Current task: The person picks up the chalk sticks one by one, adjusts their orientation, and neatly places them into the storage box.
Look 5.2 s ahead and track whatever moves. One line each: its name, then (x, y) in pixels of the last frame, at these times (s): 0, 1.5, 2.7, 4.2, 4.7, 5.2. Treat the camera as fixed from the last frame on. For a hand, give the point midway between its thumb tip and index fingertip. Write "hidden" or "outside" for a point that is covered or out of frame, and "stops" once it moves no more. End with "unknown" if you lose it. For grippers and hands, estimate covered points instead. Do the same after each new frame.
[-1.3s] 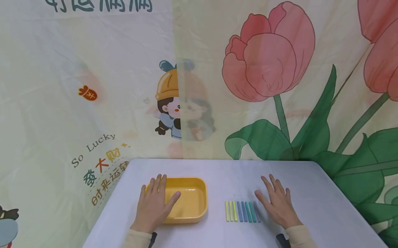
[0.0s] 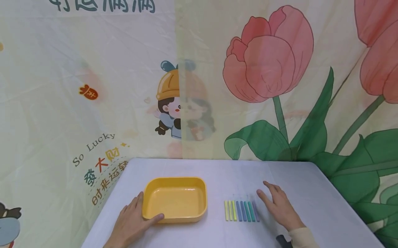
purple chalk stick: (256, 211) (256, 211) (254, 208) (236, 199) (218, 201) (201, 195)
right hand: (261, 188) (254, 210) (254, 210) (235, 196) (216, 198) (199, 193)

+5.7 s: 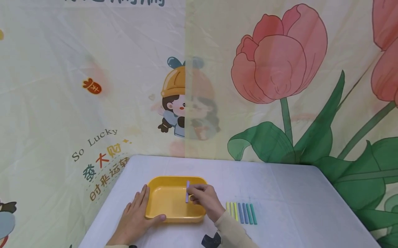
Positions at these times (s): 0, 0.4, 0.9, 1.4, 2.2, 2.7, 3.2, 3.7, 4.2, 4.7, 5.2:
purple chalk stick: (188, 192) (175, 188) (165, 191) (165, 195) (165, 200) stops
right hand: (186, 189) (174, 187) (163, 189) (162, 195) (165, 201) (165, 203) (169, 203) (172, 203) (183, 201) (195, 199) (221, 196)

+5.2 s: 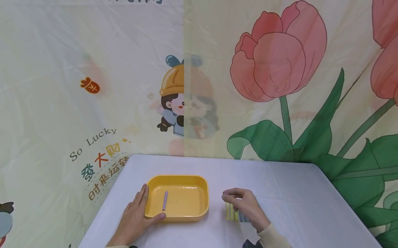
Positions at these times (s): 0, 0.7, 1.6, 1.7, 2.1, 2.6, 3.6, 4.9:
teal chalk stick: (253, 212) (253, 212) (253, 212) (253, 212) (252, 212) (252, 211) (253, 208) (242, 201)
right hand: (221, 195) (250, 200) (252, 211) (252, 211) (252, 210) (251, 209) (252, 207) (241, 200)

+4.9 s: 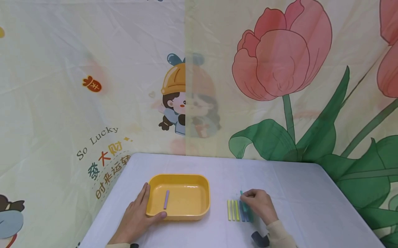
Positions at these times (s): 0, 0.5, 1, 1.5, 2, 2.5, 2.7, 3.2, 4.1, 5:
teal chalk stick: (243, 201) (238, 197) (230, 192) (217, 186) (203, 183) (187, 186) (183, 189) (176, 194) (170, 199) (170, 200)
right hand: (243, 200) (238, 195) (229, 190) (215, 183) (201, 180) (186, 185) (181, 187) (174, 193) (167, 197) (171, 198)

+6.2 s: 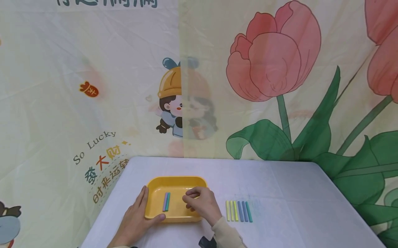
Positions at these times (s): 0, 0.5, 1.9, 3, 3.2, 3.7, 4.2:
right hand: (182, 199) (194, 200) (252, 199) (248, 209) stops

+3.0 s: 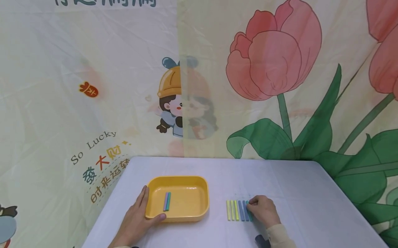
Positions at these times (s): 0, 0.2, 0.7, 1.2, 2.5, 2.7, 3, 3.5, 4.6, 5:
teal chalk stick: (249, 211) (249, 211) (249, 210) (249, 210) (237, 200) (231, 197) (224, 195) (208, 194) (184, 188) (178, 190)
right hand: (248, 208) (248, 208) (248, 208) (248, 207) (237, 196) (231, 192) (223, 191) (205, 190) (182, 184) (176, 186)

